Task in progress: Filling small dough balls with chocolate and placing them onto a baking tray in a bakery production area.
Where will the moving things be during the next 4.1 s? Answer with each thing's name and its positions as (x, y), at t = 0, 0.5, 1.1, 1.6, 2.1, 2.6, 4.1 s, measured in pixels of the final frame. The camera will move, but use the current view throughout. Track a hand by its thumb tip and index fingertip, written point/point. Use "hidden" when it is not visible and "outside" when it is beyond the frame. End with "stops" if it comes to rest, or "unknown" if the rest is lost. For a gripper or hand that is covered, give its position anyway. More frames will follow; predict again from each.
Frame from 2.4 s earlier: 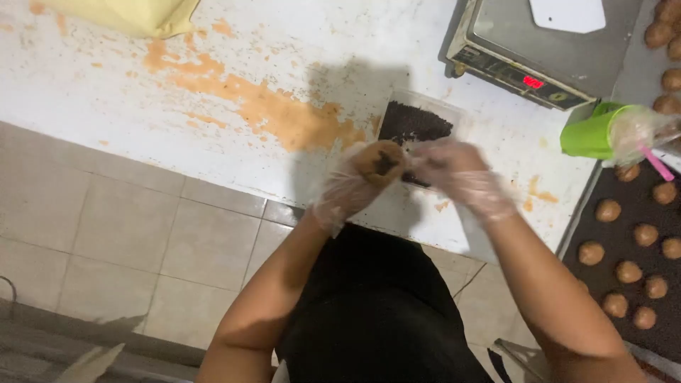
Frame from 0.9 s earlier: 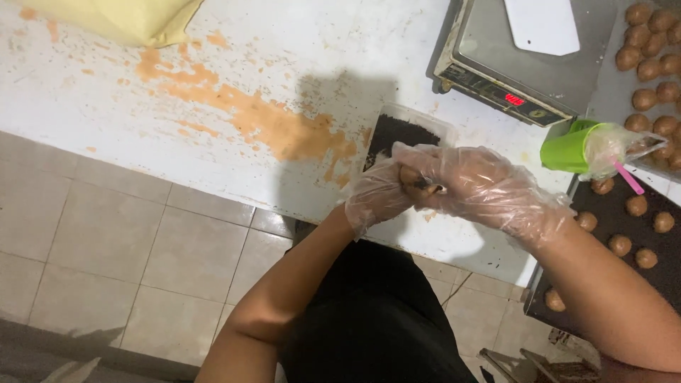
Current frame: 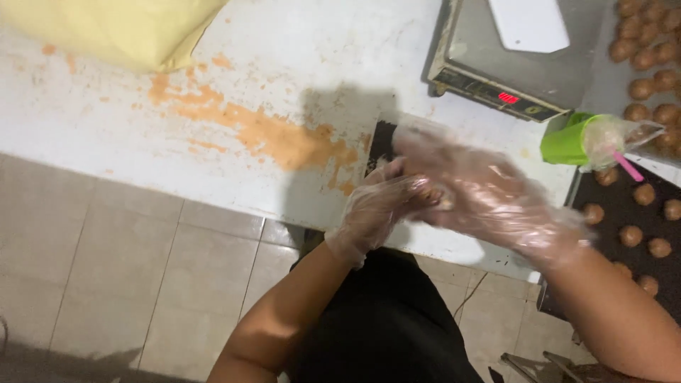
brown dough ball: (425, 189) (402, 174) (397, 173) (401, 158) (400, 163) (401, 171) (391, 174)
left hand: (423, 182)/(428, 168) (406, 173)/(401, 158) (394, 181)/(410, 157) (400, 187)/(403, 136) (399, 172)/(405, 139) (402, 182)/(407, 151) (393, 185)/(409, 147)
right hand: (404, 228)/(393, 145) (398, 199)/(388, 149) (407, 192)/(405, 181) (420, 176)/(424, 160) (428, 172)/(421, 159) (435, 180)/(430, 159) (420, 186)/(414, 170)

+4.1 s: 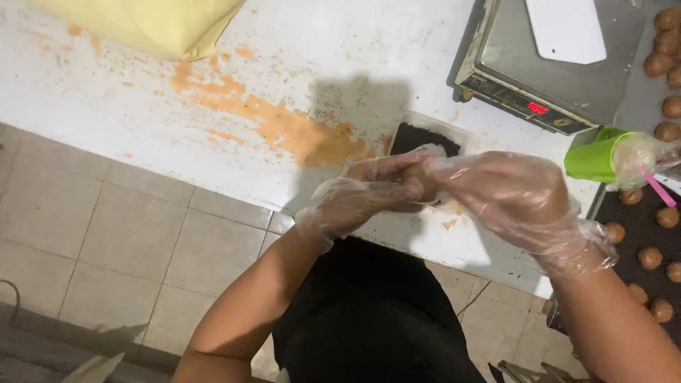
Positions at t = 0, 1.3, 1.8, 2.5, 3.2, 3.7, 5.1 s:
brown dough ball: (418, 181) (417, 168) (412, 170) (422, 175) (421, 181) (421, 174) (403, 179)
left hand: (421, 193)/(438, 152) (416, 187)/(424, 146) (412, 192)/(418, 150) (414, 189)/(416, 147) (421, 194)/(424, 147) (417, 196)/(423, 151) (404, 192)/(400, 151)
right hand: (449, 196)/(445, 179) (453, 179)/(445, 165) (461, 164)/(455, 154) (448, 181)/(446, 168) (458, 194)/(462, 159) (450, 181)/(459, 165) (421, 195)/(419, 187)

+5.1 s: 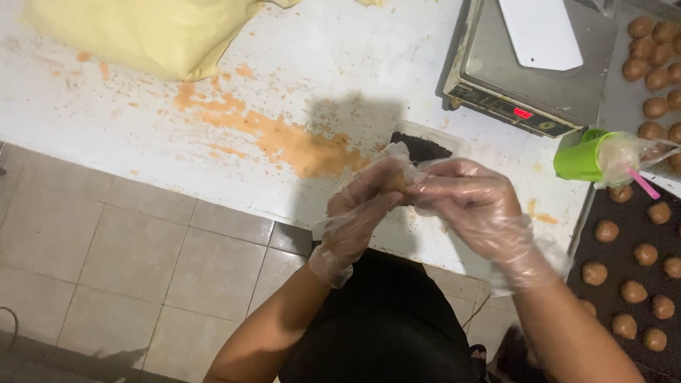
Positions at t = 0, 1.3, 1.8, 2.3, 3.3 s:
brown dough ball: (396, 185) (409, 194) (401, 187) (415, 198) (414, 195)
left hand: (398, 198)/(393, 160) (409, 207)/(405, 165) (402, 201)/(397, 157) (417, 209)/(418, 167) (422, 217)/(417, 165)
right hand: (414, 199)/(412, 192) (440, 207)/(427, 184) (438, 188)/(433, 184) (459, 181)/(450, 173) (432, 197)/(429, 198)

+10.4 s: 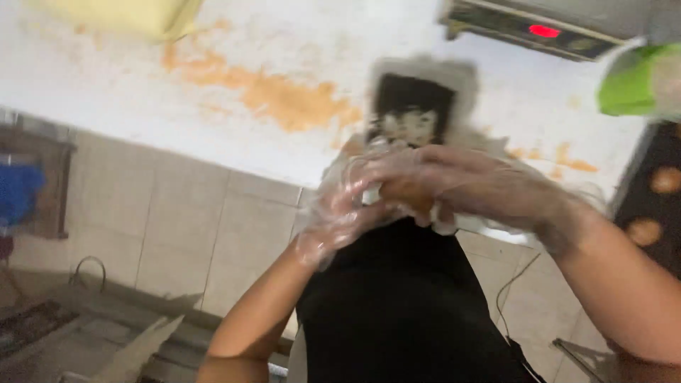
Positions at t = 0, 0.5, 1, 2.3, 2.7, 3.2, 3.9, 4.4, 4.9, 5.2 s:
brown dough ball: (408, 194) (335, 166) (338, 160) (332, 166) (338, 163) (330, 162) (289, 164) (320, 169) (414, 166) (379, 134)
pinch of chocolate chips: hidden hidden hidden hidden hidden hidden hidden hidden (376, 130) (362, 120)
left hand: (393, 204)/(400, 175) (338, 161)/(340, 144) (351, 174)/(353, 144) (340, 150)/(343, 144) (303, 150)/(330, 141) (361, 177)/(362, 175) (317, 171)/(334, 151) (337, 174)/(348, 153) (413, 180)/(417, 167) (406, 157)/(405, 151)
right hand: (426, 186)/(395, 192) (351, 168)/(359, 142) (340, 155)/(349, 136) (326, 170)/(344, 144) (349, 155)/(358, 142) (323, 149)/(329, 129) (366, 146)/(380, 124) (379, 144)/(375, 138) (374, 132)/(380, 118) (379, 126)/(364, 128)

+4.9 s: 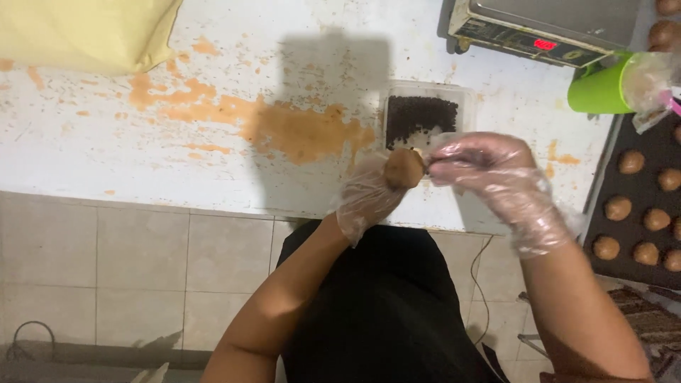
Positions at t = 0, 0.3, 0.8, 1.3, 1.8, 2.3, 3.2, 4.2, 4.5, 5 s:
brown dough ball: (404, 169) (417, 163) (426, 161) (429, 148) (434, 150) (444, 166) (419, 157) (414, 167) (416, 180) (402, 167)
pinch of chocolate chips: (428, 165) (424, 161) (435, 160) (435, 146) (442, 148) (447, 164) (425, 156) (412, 163) (409, 164) (403, 166)
left hand: (406, 184)/(407, 169) (434, 177)/(426, 169) (438, 171)/(437, 152) (438, 163)/(437, 157) (444, 167)/(443, 151) (434, 172)/(451, 152) (430, 181)/(431, 138) (408, 176)/(420, 156) (415, 196)/(428, 172) (396, 172)/(405, 154)
right hand: (426, 167)/(430, 153) (443, 166)/(429, 170) (443, 155)/(442, 157) (457, 167)/(466, 143) (462, 175)/(466, 126) (457, 180)/(437, 147) (437, 165)/(456, 146) (439, 209)/(425, 155) (449, 174)/(412, 170) (421, 213)/(408, 157)

